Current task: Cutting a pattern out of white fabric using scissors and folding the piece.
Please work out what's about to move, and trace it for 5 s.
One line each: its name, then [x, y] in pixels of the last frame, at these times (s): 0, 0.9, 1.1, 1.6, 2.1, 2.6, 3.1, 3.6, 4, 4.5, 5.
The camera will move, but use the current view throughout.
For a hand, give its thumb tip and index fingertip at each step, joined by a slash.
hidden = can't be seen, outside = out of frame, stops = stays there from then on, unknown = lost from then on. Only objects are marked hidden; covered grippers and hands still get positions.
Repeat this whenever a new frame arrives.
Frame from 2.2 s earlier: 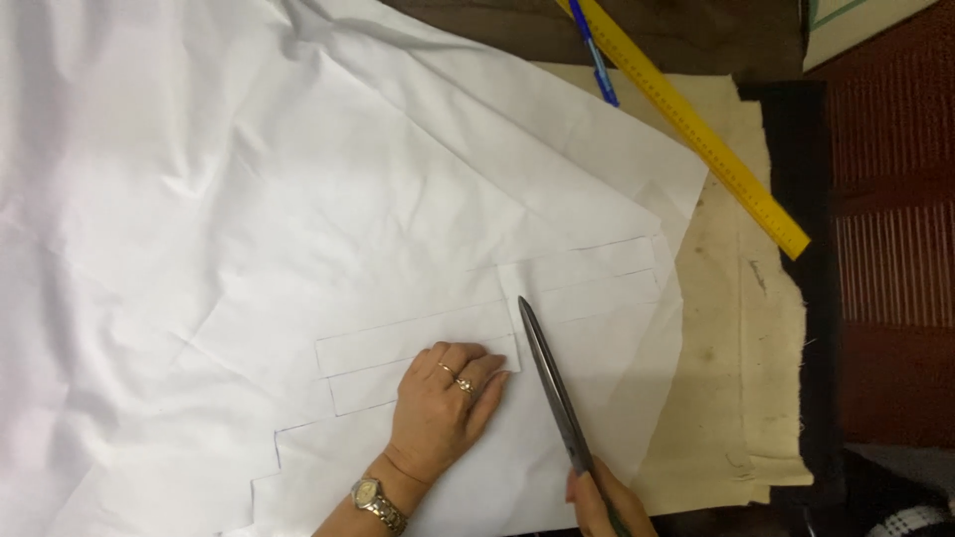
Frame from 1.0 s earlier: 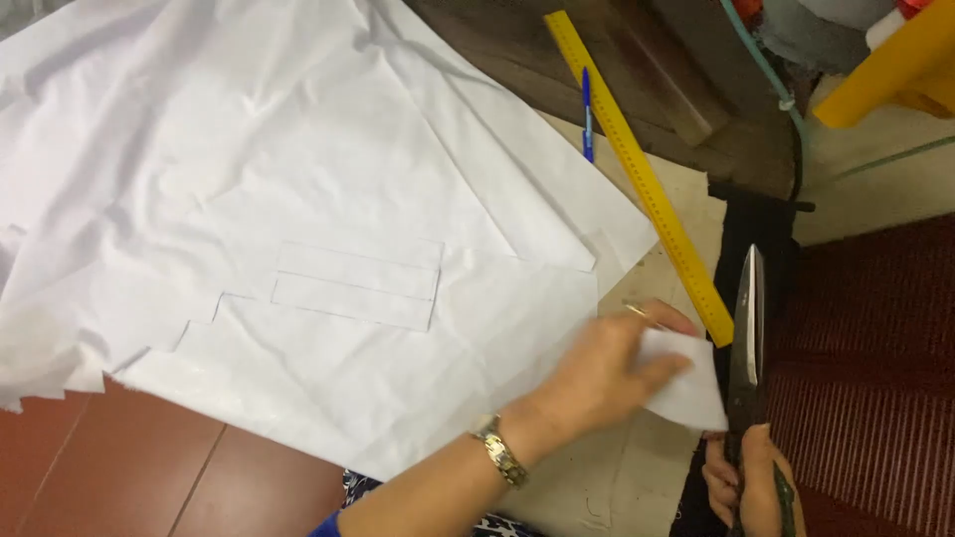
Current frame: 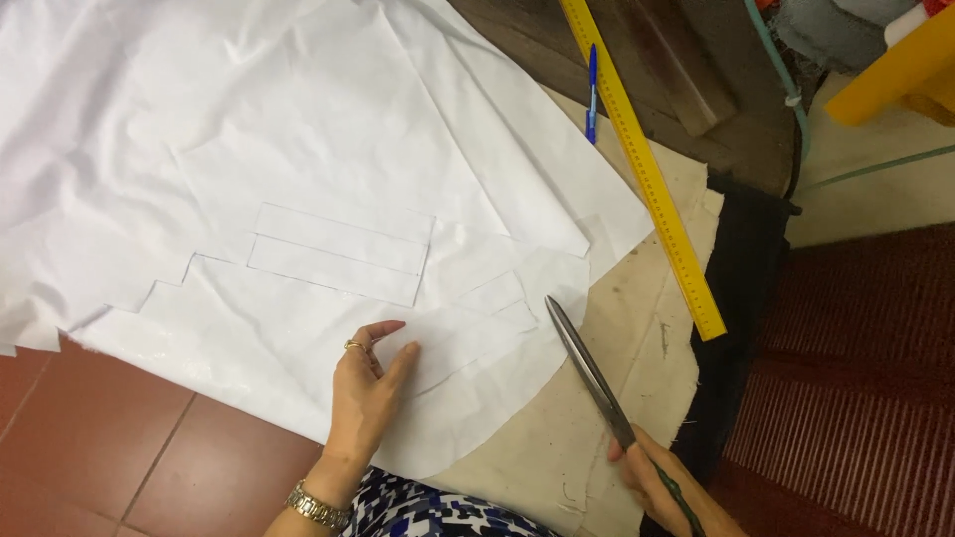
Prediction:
large green-handled scissors: [619, 424] [576, 368] [564, 349] [600, 311] [633, 303] [590, 317] [556, 281] [547, 273] stops
left hand: [412, 346]/[404, 330] [378, 347]/[375, 334] [308, 334]/[306, 319] [332, 321]/[331, 298] [333, 334]/[336, 317] [362, 324]/[355, 286] [384, 326]/[376, 289] stops
right hand: [628, 439]/[611, 470] [594, 401]/[573, 382] [602, 406]/[573, 366] [605, 335]/[606, 341] [619, 328]/[633, 326] [601, 334]/[587, 321] [629, 354]/[574, 292] [558, 288]/[562, 306] stops

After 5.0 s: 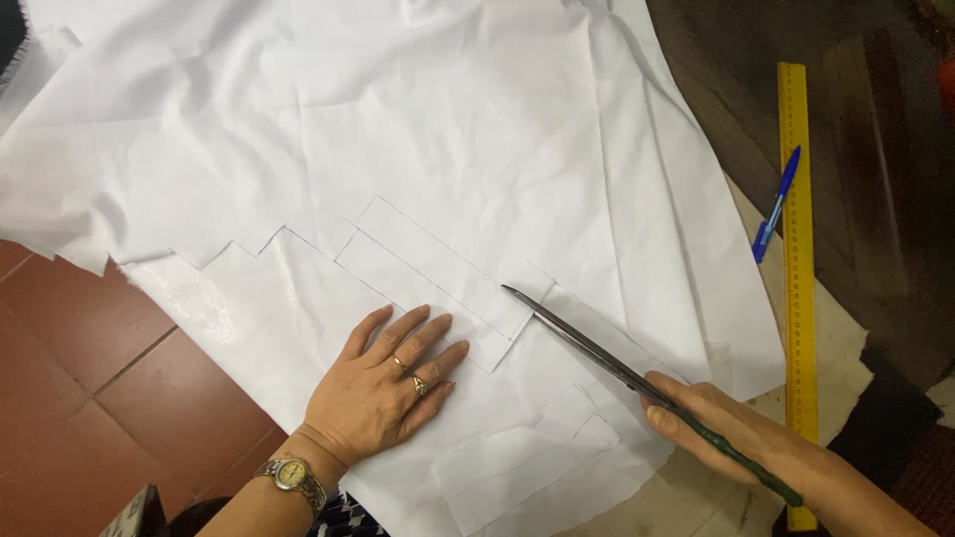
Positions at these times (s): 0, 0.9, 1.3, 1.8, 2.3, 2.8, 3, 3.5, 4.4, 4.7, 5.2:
large green-handled scissors: [642, 386] [639, 385] [614, 365] [610, 364] [595, 349] [587, 342] [587, 343] [569, 330] [551, 322] [538, 312] [534, 311]
right hand: [645, 412]/[648, 420] [643, 414]/[656, 435] [619, 392]/[620, 405] [613, 390]/[635, 408] [602, 372]/[606, 357] [594, 365]/[581, 364] [584, 360]/[602, 387] [572, 349]/[569, 360] [553, 343]/[548, 327] [532, 328]/[542, 309] [525, 324]/[525, 344]

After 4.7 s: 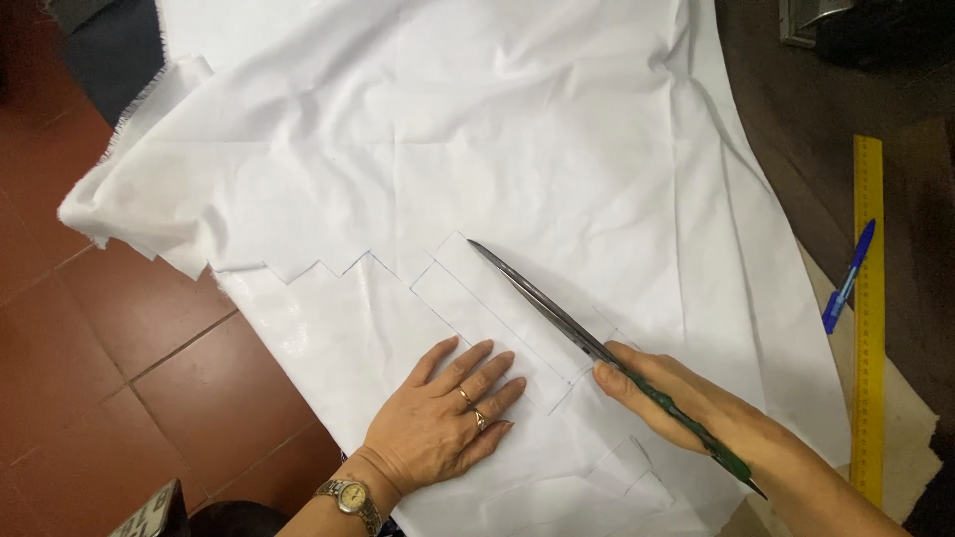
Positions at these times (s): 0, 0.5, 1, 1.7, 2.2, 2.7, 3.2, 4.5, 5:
large green-handled scissors: [601, 354] [600, 352] [591, 346] [597, 358] [592, 348] [588, 344] [614, 399] [333, 451] [323, 409]
left hand: [513, 425]/[523, 382] [512, 424]/[521, 381] [511, 427]/[520, 384] [510, 427]/[519, 384] [508, 428]/[518, 385] [507, 427]/[517, 384] [508, 425]/[516, 380] [391, 218]/[431, 207] [389, 214]/[429, 204]
right hand: [599, 369]/[601, 350] [592, 364]/[585, 384] [585, 359]/[574, 372] [581, 368]/[595, 401] [579, 360]/[584, 383] [573, 356]/[579, 385] [643, 508]/[618, 428] [307, 477]/[269, 473] [303, 431]/[269, 422]

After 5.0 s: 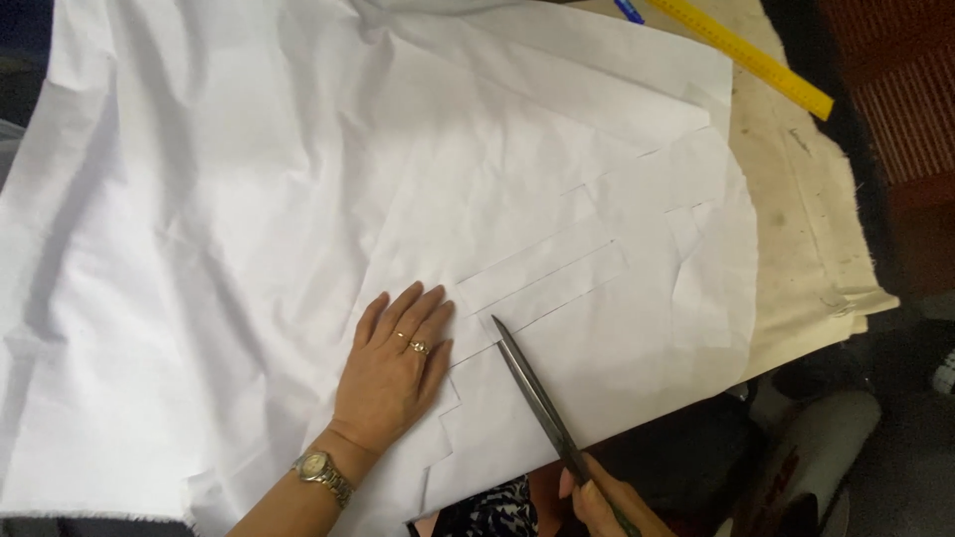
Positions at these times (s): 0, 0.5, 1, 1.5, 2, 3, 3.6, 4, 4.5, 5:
large green-handled scissors: [570, 453] [545, 435] [547, 434] [547, 438] [528, 420] [841, 239] [821, 179] [827, 156] stops
small white fabric rectangle: [704, 276] [704, 276] [704, 276] [704, 276] [704, 276] [704, 276] [704, 276] [704, 276] [724, 285] [560, 263]
left hand: [446, 342]/[451, 304] [445, 340]/[448, 306] [447, 338]/[449, 302] [444, 340]/[447, 304] [442, 340]/[445, 303] [458, 327]/[461, 290] [538, 314]/[526, 285] [592, 322]/[583, 303] [755, 319]/[690, 250] [559, 298]/[516, 299]
right hand: [591, 474]/[563, 502] [560, 447]/[538, 478] [558, 452]/[539, 482] [556, 441]/[549, 475] [528, 436]/[520, 475] [794, 262]/[810, 261] [798, 220]/[815, 184] [762, 204]/[755, 191] [735, 255]/[741, 254] [634, 241]/[631, 232]

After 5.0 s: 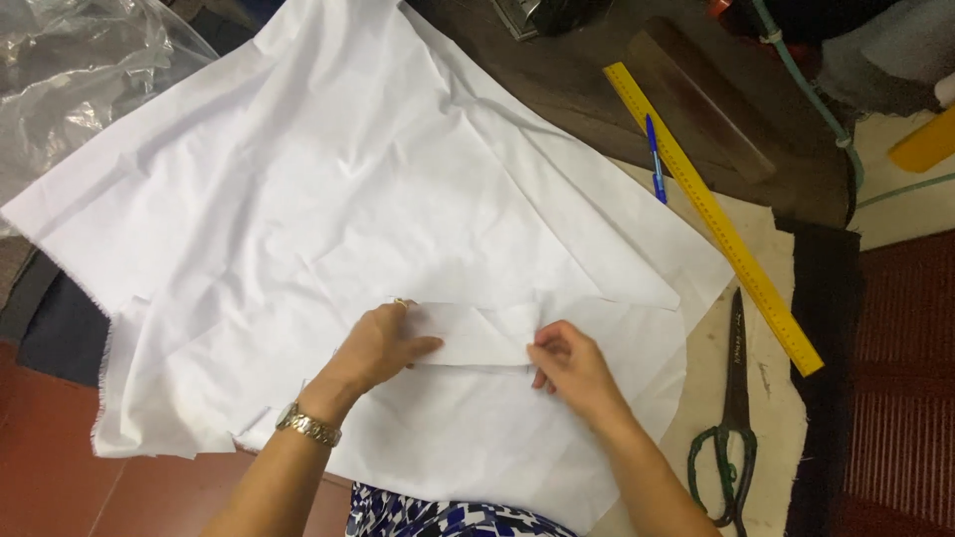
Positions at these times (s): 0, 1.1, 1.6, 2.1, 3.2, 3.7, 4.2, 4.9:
large white fabric sheet: [380, 254] [380, 254] [380, 254] [380, 254] [380, 254] [366, 234] [365, 239] [371, 243]
small white fabric rectangle: [472, 331] [376, 311] [102, 227] outside hidden hidden hidden hidden
small white fabric rectangle: [469, 343] [385, 321] [119, 236] outside hidden hidden hidden hidden
left hand: [439, 348]/[416, 331] [332, 300]/[337, 284] [47, 209]/[92, 188] outside [290, 416]/[290, 390] [261, 415]/[263, 399] [352, 416]/[346, 426] [440, 428]/[420, 418]

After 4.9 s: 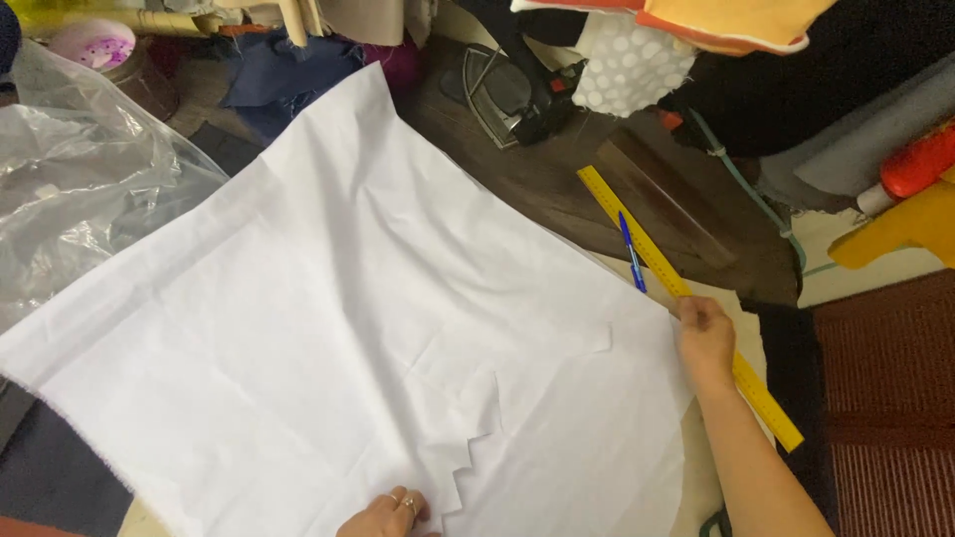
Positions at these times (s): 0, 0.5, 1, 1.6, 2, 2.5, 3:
large white fabric sheet: [366, 336] [359, 323] [360, 317] [400, 296] [417, 291] [416, 303] [418, 345]
left hand: [442, 530]/[419, 519] [310, 477]/[314, 470] [251, 447]/[257, 440] [278, 136]/[274, 118] [334, 94]/[324, 100] [361, 96]/[364, 88] [423, 168]/[423, 143]
right hand: [685, 301]/[681, 302] [501, 205]/[503, 193] [514, 193]/[516, 191] [670, 303]/[664, 306] [668, 302]/[663, 301] [589, 214]/[593, 191] [438, 143]/[432, 131]

